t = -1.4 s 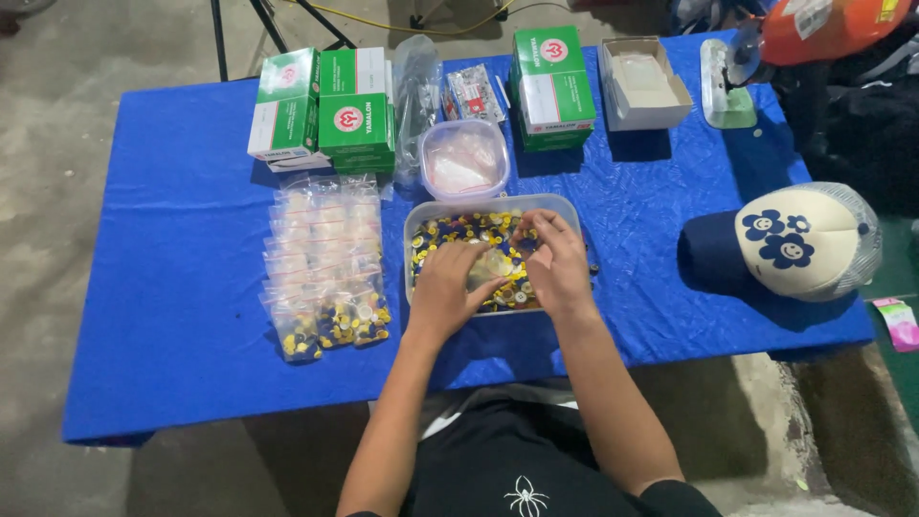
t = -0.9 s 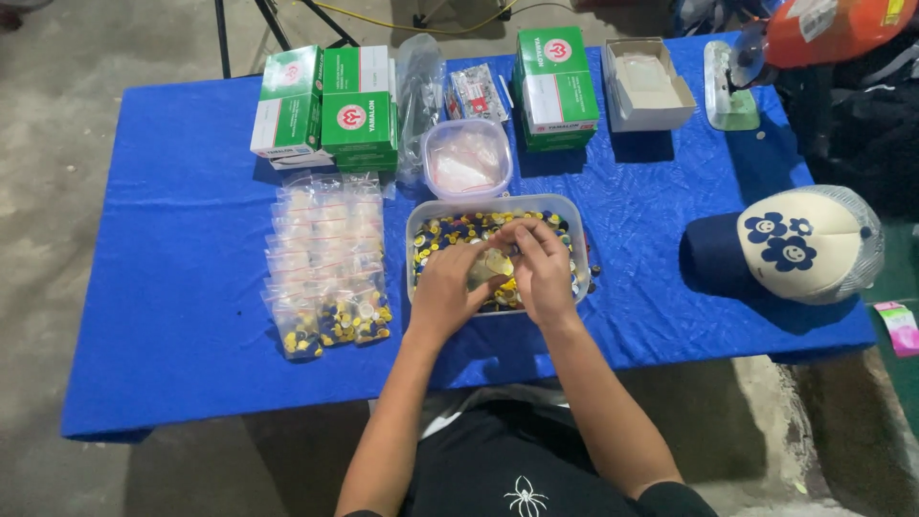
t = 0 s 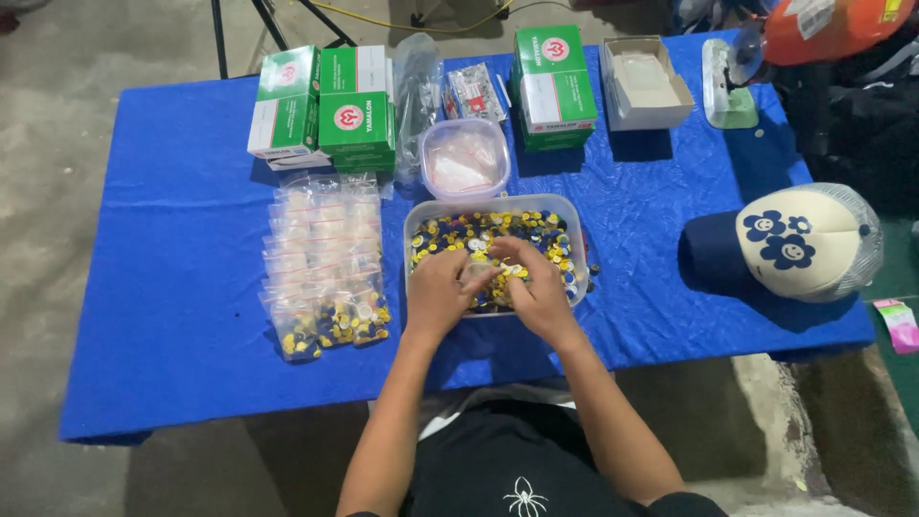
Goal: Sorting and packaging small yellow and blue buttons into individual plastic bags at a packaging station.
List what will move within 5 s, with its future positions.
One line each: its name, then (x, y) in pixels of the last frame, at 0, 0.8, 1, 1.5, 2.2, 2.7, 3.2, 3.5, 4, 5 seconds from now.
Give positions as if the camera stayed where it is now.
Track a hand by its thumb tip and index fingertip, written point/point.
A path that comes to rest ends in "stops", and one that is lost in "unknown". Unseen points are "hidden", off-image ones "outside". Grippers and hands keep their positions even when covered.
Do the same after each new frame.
small clear zip bag: (480, 273) (503, 254) (496, 241) (455, 246) (438, 242) (445, 241) (460, 256) (468, 256) stops
left hand: (498, 274)/(461, 281) (497, 270)/(482, 270) (487, 257)/(478, 267) (466, 247)/(456, 256) (434, 246)/(434, 214) (456, 250)/(445, 210) (477, 253)/(469, 243) (486, 259)/(468, 241) (490, 262)/(473, 246) (492, 267)/(474, 235)
right hand: (517, 278)/(494, 238) (494, 267)/(499, 264) (488, 266)/(490, 261) (492, 268)/(491, 248) (446, 247)/(437, 240) (482, 272)/(469, 261) (523, 253)/(507, 237) (519, 252)/(509, 234) (507, 257)/(510, 237) (519, 187)/(503, 188)

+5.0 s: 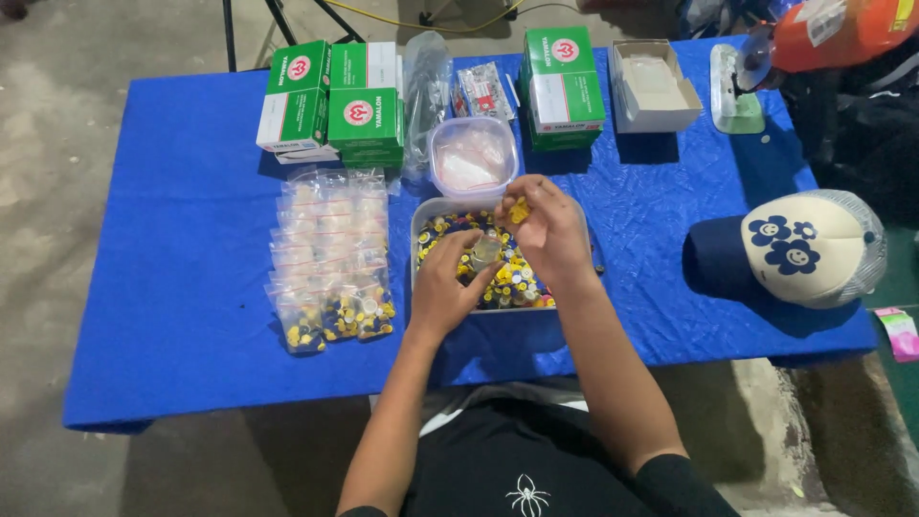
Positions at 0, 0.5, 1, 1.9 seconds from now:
pinch of yellow buttons: (518, 211) (489, 243) (491, 252) (494, 266)
left hand: (501, 264)/(483, 232) (503, 263)/(482, 237) (503, 264)/(474, 255) (504, 273)/(474, 281)
right hand: (530, 185)/(514, 185) (498, 200)/(478, 204) (521, 236)/(513, 211) (497, 275)/(494, 269)

